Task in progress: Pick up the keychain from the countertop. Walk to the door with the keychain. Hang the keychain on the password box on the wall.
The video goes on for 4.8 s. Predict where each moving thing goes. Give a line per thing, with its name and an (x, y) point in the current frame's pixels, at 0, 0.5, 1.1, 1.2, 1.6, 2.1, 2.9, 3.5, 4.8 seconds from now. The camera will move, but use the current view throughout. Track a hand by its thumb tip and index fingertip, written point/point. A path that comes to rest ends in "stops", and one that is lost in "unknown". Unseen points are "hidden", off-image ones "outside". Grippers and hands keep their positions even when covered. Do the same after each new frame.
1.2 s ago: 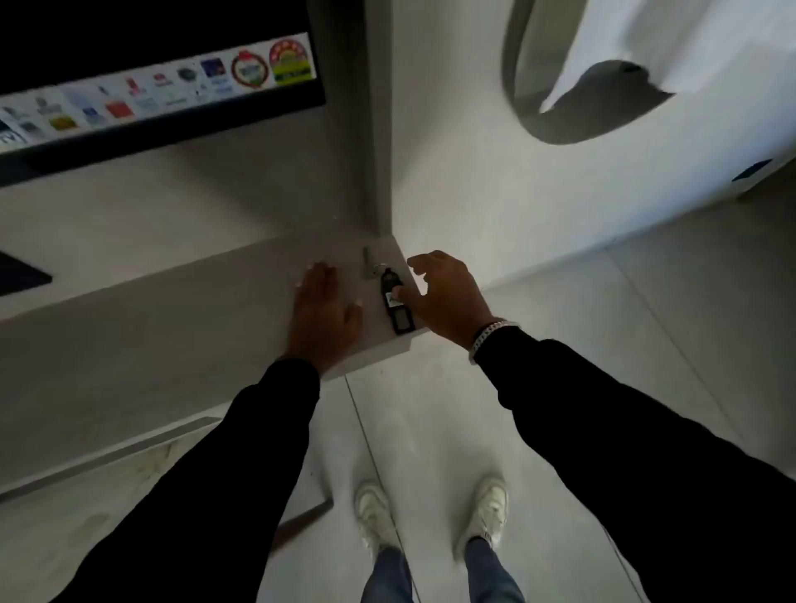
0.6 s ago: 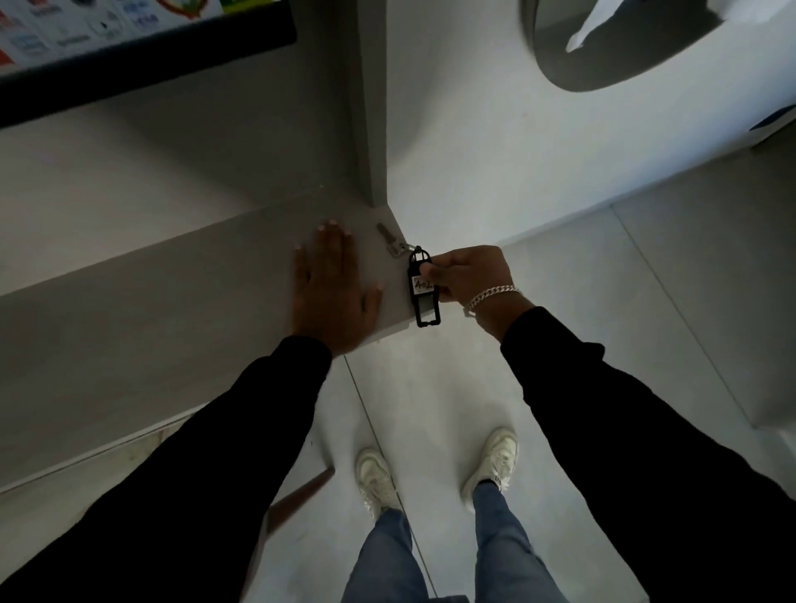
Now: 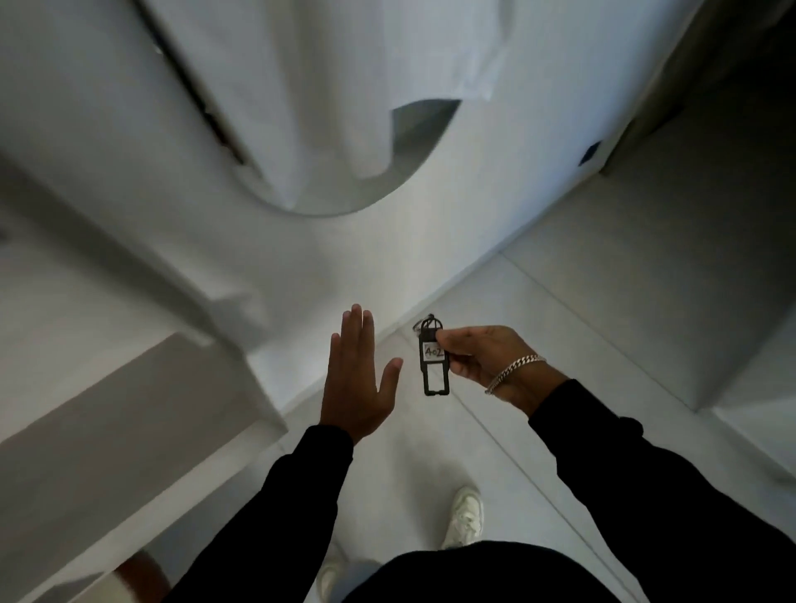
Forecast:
black keychain with white label and keys: (433, 353) (619, 250) (784, 135) outside outside outside outside outside outside
left hand: (395, 359)/(365, 314) (594, 216)/(578, 176) (757, 106)/(750, 74) (790, 88)/(777, 59) outside outside outside outside outside
right hand: (439, 339)/(435, 340) (632, 240)/(627, 240) outside outside outside outside outside outside outside

